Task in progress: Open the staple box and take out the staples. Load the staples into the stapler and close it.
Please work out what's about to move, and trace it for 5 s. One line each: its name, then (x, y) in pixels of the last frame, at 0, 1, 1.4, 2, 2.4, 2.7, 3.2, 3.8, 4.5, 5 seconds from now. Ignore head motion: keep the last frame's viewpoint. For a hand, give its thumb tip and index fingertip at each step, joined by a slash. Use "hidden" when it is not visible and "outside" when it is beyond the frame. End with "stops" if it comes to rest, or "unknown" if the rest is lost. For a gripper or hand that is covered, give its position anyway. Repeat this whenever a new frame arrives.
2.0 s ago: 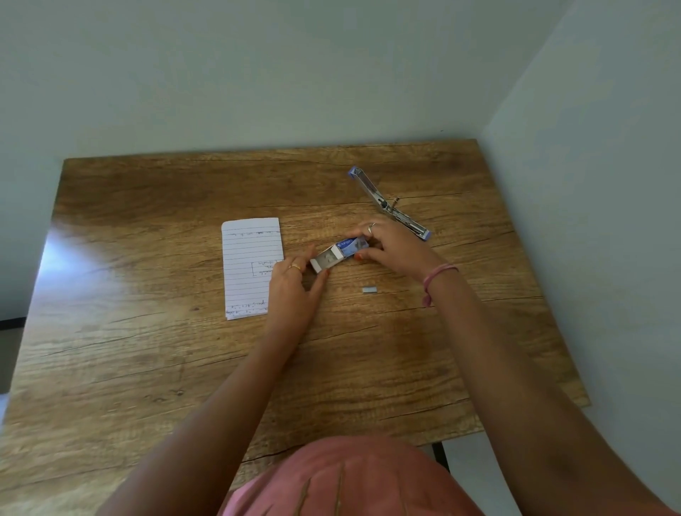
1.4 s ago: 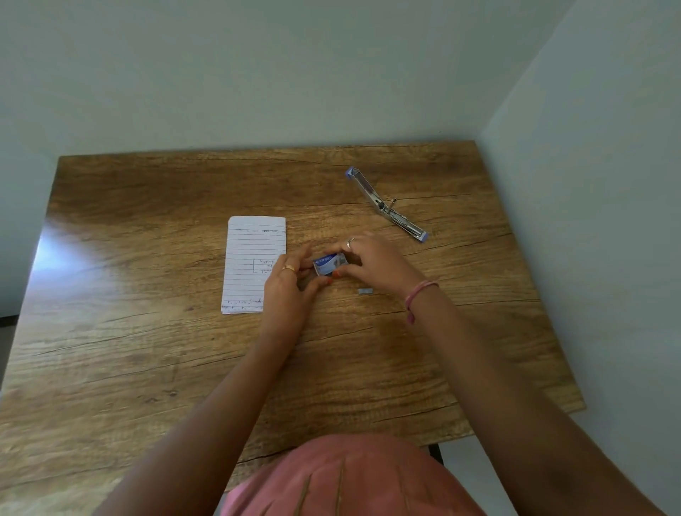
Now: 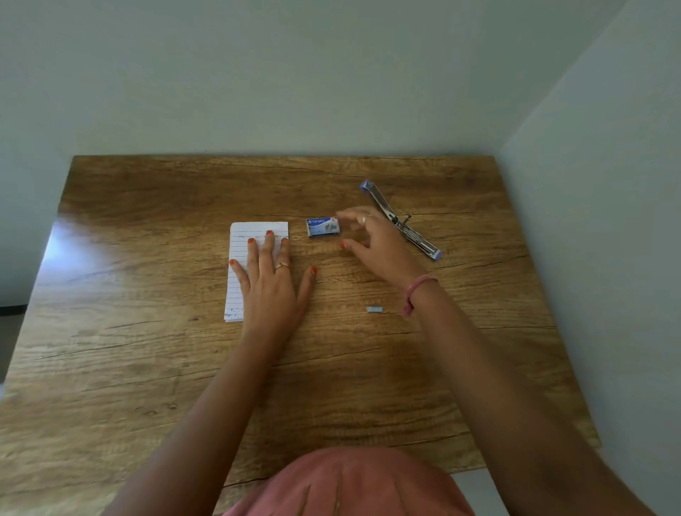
strip of staples: (375, 309) (433, 275) (448, 267) (427, 255) (432, 255) (438, 260) (441, 279) (447, 269) (428, 275) (426, 277)
metal stapler with blue tips: (399, 223) (401, 225) (400, 236) (405, 242) (398, 243) (397, 252) (396, 260) (404, 263) stops
left hand: (311, 266)/(280, 237) (389, 221)/(382, 198) (384, 220)/(390, 206) (385, 224)/(391, 204) (380, 227)/(385, 206) (378, 234)/(384, 214) (375, 241)/(384, 225) (386, 241)/(393, 222) stops
right hand: (343, 242)/(338, 216) (440, 282)/(435, 271) (450, 274)/(451, 265) (434, 259)/(432, 249) (437, 261)/(435, 248) (439, 265)/(443, 250) (456, 278)/(438, 272) (456, 271)/(456, 260) (432, 283)/(438, 269) (432, 285)/(437, 270)

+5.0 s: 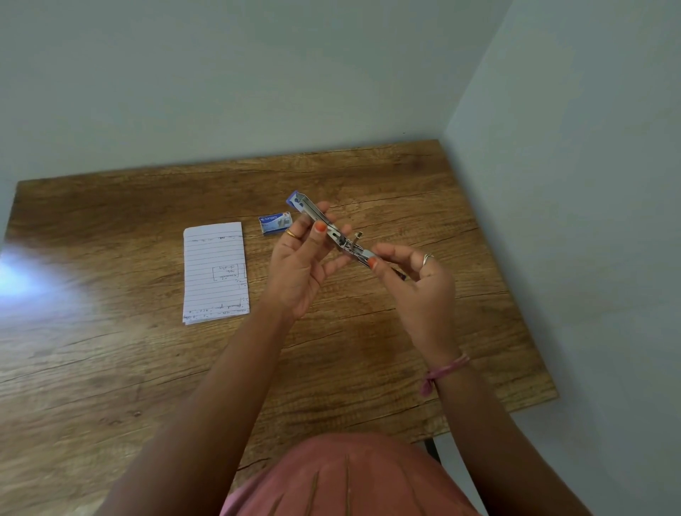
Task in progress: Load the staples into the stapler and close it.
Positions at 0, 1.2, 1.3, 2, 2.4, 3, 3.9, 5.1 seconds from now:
metal stapler with blue tips: (344, 241) (346, 242) (347, 243) (345, 242) (348, 245) (348, 241) (367, 264) (375, 265)
left hand: (323, 225)/(330, 205) (327, 224)/(334, 204) (327, 224)/(334, 204) (325, 225)/(331, 205) (330, 228)/(335, 207) (327, 222)/(334, 203) (358, 261)/(366, 243) (362, 282)/(368, 283)
right hand: (374, 261)/(377, 246) (394, 261)/(372, 245) (395, 261)/(369, 246) (428, 254)/(391, 255) (410, 251)/(372, 219) (427, 259)/(404, 250) (381, 259)/(377, 246) (358, 253)/(369, 264)

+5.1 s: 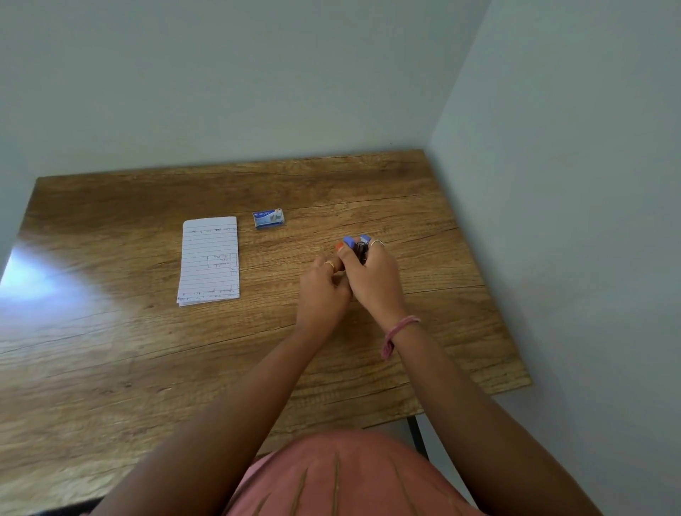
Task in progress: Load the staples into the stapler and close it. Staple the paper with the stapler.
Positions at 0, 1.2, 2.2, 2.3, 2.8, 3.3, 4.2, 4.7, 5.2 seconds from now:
metal stapler with blue tips: (356, 253) (347, 272) (315, 264) (310, 262) (309, 262) (310, 266) (340, 268) (338, 263) (316, 290)
lined paper sheets with handwriting: (210, 261) (210, 261) (210, 261) (210, 261) (217, 257) (199, 246) (293, 237) (284, 224) (289, 228)
left hand: (344, 269)/(350, 271) (342, 282)/(350, 270) (225, 259)/(209, 246) (210, 255)/(167, 251) (230, 262)/(182, 255) (191, 240)/(186, 241) (226, 254)/(207, 247) (273, 259)/(268, 236) (284, 257)/(271, 233)
right hand: (340, 241)/(351, 253) (332, 264)/(354, 242) (300, 249)/(307, 241) (296, 245)/(297, 242) (293, 253)/(289, 257) (290, 259)/(288, 259) (310, 240)/(319, 238) (323, 222)/(316, 227) (316, 249)/(295, 253)

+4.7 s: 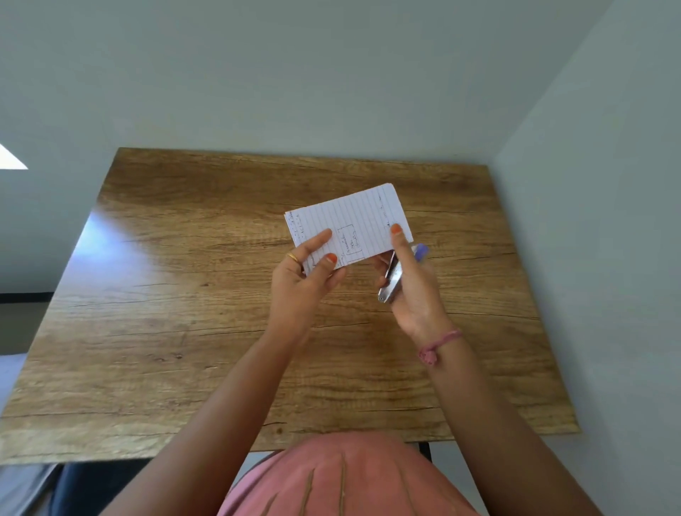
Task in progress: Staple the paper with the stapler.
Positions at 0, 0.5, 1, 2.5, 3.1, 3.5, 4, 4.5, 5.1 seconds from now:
metal stapler with blue tips: (397, 273) (375, 298) (379, 291) (377, 276) (377, 282) (373, 289) (374, 289) (394, 284) (412, 305)
lined paper sheets with handwriting: (349, 227) (355, 231) (355, 234) (344, 218) (338, 220) (337, 223) (340, 224) (335, 229) (361, 248)
left hand: (334, 260)/(332, 236) (347, 259)/(337, 234) (346, 262)/(340, 234) (340, 237)/(346, 230) (342, 239)/(349, 234) (389, 264)/(379, 251) (333, 247)/(337, 237) (316, 237)/(315, 234) (340, 248)/(341, 239)
right hand: (389, 230)/(378, 234) (382, 257)/(357, 258) (385, 254)/(365, 255) (384, 238)/(365, 239) (383, 243)/(365, 241) (379, 249)/(362, 250) (377, 252)/(364, 251) (374, 279)/(394, 274) (371, 257)/(364, 239)

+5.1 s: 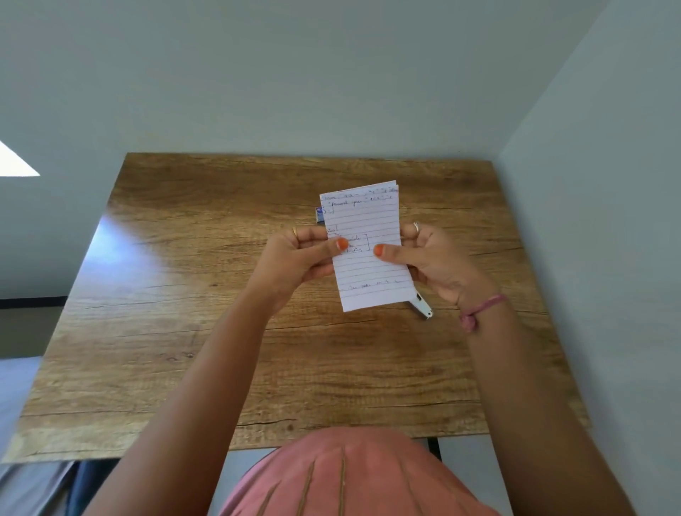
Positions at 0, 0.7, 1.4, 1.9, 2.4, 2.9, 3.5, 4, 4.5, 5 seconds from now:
lined paper sheets with handwriting: (367, 246) (374, 271) (371, 264) (373, 264) (376, 274) (374, 277) (331, 247) (364, 271) (371, 229) (358, 221)
left hand: (346, 246)/(347, 236) (337, 252)/(351, 247) (350, 237)/(349, 239) (354, 241)/(346, 234) (365, 250)/(356, 236) (369, 240)/(365, 250) (324, 210)/(321, 219) (331, 225)/(329, 231) (351, 228)/(350, 235) (370, 256)/(364, 229)
right hand: (377, 254)/(370, 237) (385, 257)/(381, 261) (406, 251)/(384, 267) (402, 247)/(379, 244) (371, 248)/(366, 242) (364, 248)/(362, 242) (412, 242)/(407, 240) (376, 258)/(373, 254) (380, 244)/(378, 239) (362, 244)/(366, 241)

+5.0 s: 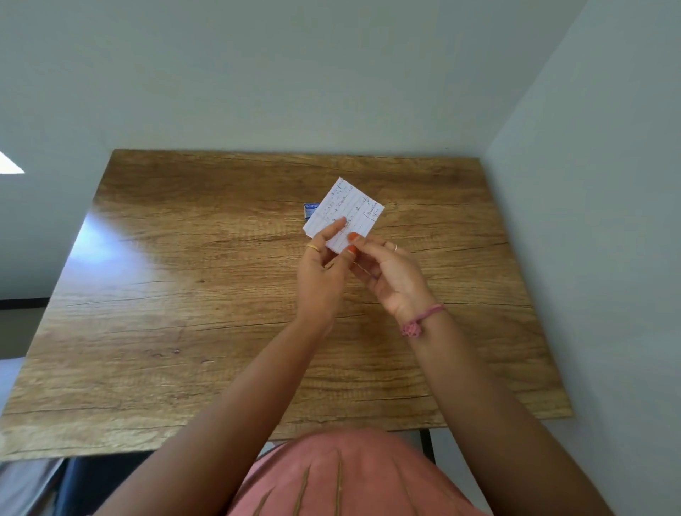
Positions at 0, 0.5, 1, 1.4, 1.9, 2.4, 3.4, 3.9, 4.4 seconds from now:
metal stapler with blue tips: (399, 289) (399, 289) (387, 285) (377, 261) (377, 260) (364, 252) (380, 259) (357, 279) (351, 279)
left hand: (355, 250)/(349, 223) (345, 247)/(339, 214) (341, 249)/(331, 215) (348, 242)/(346, 220) (349, 245)/(349, 219) (378, 238)/(368, 220) (330, 230)/(332, 224) stops
right hand: (348, 238)/(352, 235) (402, 218)/(400, 215) (376, 279)/(382, 266) (381, 246)/(362, 247) (376, 238)/(363, 240) (361, 235)/(351, 234) (373, 237)/(361, 241) (352, 254)/(339, 256) (348, 255)/(333, 259)

